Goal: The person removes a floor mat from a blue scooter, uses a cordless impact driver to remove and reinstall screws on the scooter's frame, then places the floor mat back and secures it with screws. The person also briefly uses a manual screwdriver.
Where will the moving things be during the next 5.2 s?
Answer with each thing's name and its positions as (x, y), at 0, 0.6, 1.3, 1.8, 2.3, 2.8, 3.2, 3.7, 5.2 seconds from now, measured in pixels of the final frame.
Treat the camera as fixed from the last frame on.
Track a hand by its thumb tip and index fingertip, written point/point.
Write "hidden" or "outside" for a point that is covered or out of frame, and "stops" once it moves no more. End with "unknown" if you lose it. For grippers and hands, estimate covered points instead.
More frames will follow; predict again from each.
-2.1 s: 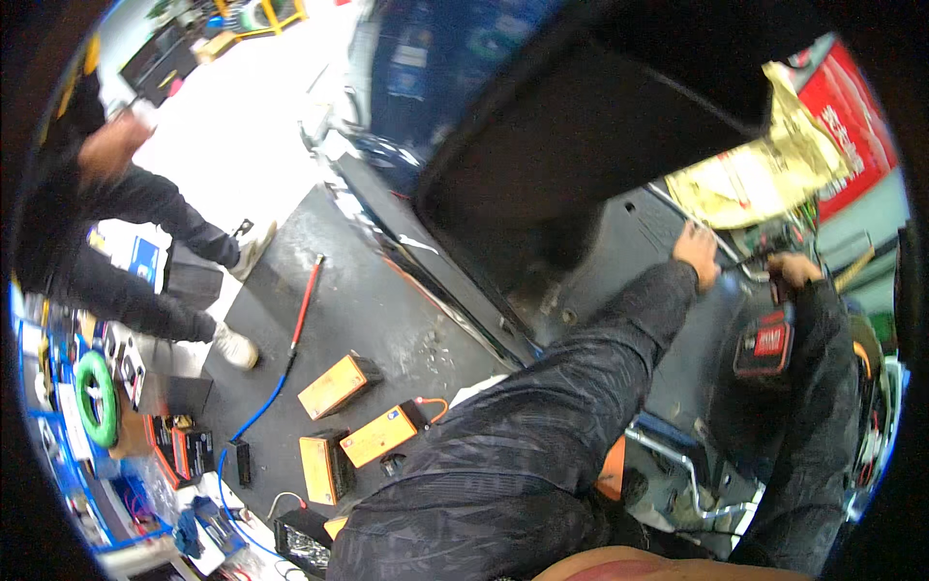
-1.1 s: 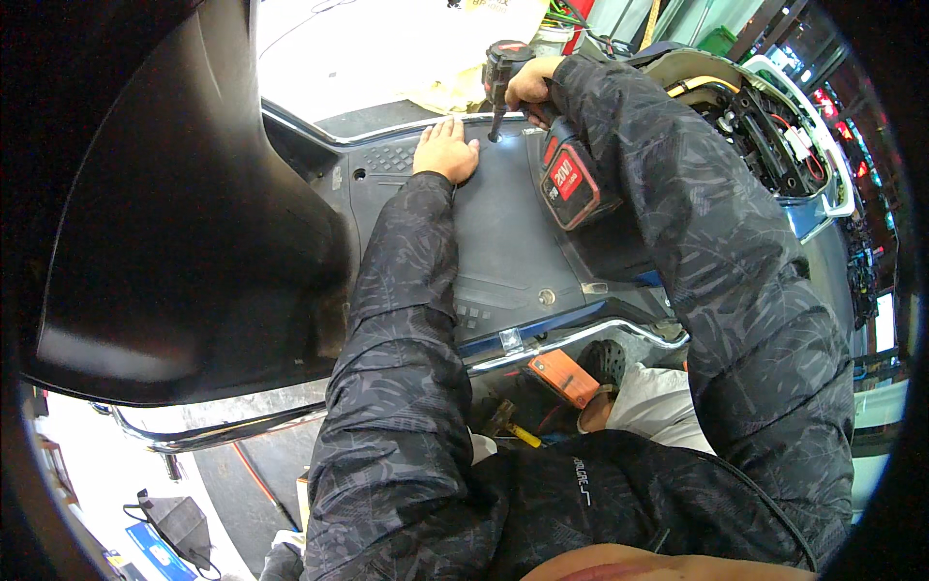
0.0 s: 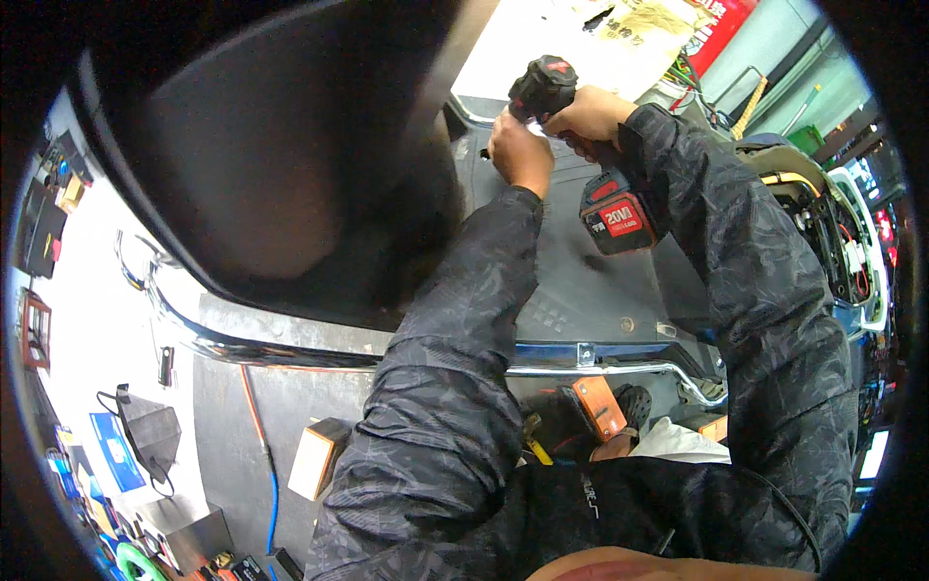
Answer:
red and black cordless impact driver: (588, 148) (621, 172) (617, 158) (627, 174) (614, 160) (624, 189) (600, 158) (604, 168) (623, 183)
left hand: (529, 128)/(520, 115) (562, 136)/(509, 115) (542, 134)/(487, 115) (557, 144)/(496, 114) (546, 132)/(492, 112) (565, 140)/(523, 113) (541, 127)/(506, 111) (544, 136)/(500, 115) (561, 138)/(511, 114)
right hand: (550, 129)/(567, 137) (555, 132)/(570, 135) (535, 119)/(548, 117) (537, 119)/(549, 116) (528, 119)/(539, 116) (554, 129)/(565, 127) (528, 115)/(533, 114) (529, 124)/(536, 123) (561, 130)/(557, 129)

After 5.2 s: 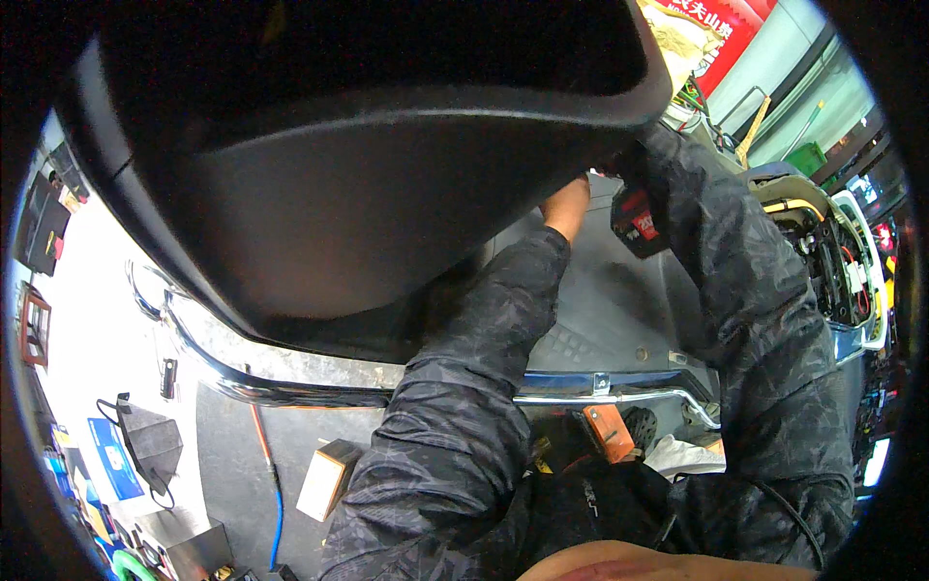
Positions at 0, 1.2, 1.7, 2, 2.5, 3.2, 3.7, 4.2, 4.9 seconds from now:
red and black cordless impact driver: (634, 214) (636, 212) (648, 223) (606, 286) (565, 306) stops
silver wrench: hidden hidden hidden hidden hidden hidden (278, 415) (278, 415) (318, 317)
left hand: (577, 170)/(527, 144) (624, 245)/(618, 211) (606, 260)/(600, 239) (589, 340)/(587, 307) (404, 505)/(403, 482) (472, 457)/(456, 450) (688, 514)/(678, 503) (545, 572)/(549, 558) (326, 316)/(324, 312)
right hand: (577, 161)/(572, 161) (581, 170)/(590, 164) (616, 197)/(621, 191) (612, 189)/(618, 214) (576, 486)/(588, 483) (509, 451)/(509, 449) (591, 445)/(590, 442) (611, 462)/(610, 458) (619, 480)/(620, 477)

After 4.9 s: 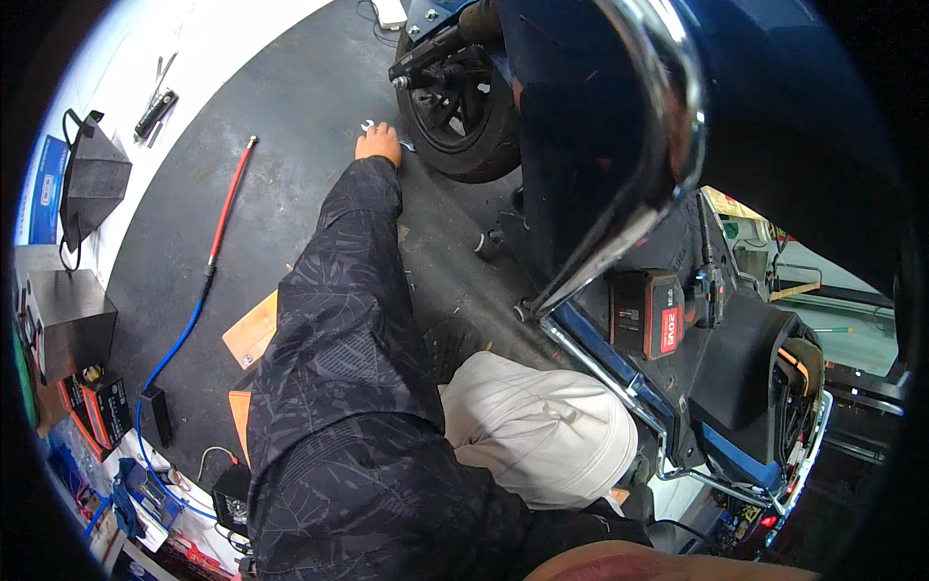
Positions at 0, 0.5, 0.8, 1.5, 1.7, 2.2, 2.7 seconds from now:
silver wrench: (386, 137) (384, 181) (333, 234) hidden hidden hidden (803, 396)
blue-handled screwdriver: hidden hidden (593, 410) (607, 476) (600, 487) (632, 484) (768, 395)
left hand: (391, 141)/(389, 136) (379, 184)/(377, 184) (418, 210)/(417, 209) unknown
right hand: (568, 469)/(567, 467) (560, 453)/(558, 449) (573, 435)/(575, 429) (612, 481)/(611, 475) (611, 489)/(610, 478) (624, 498)/(621, 489) (766, 418)/(773, 384)

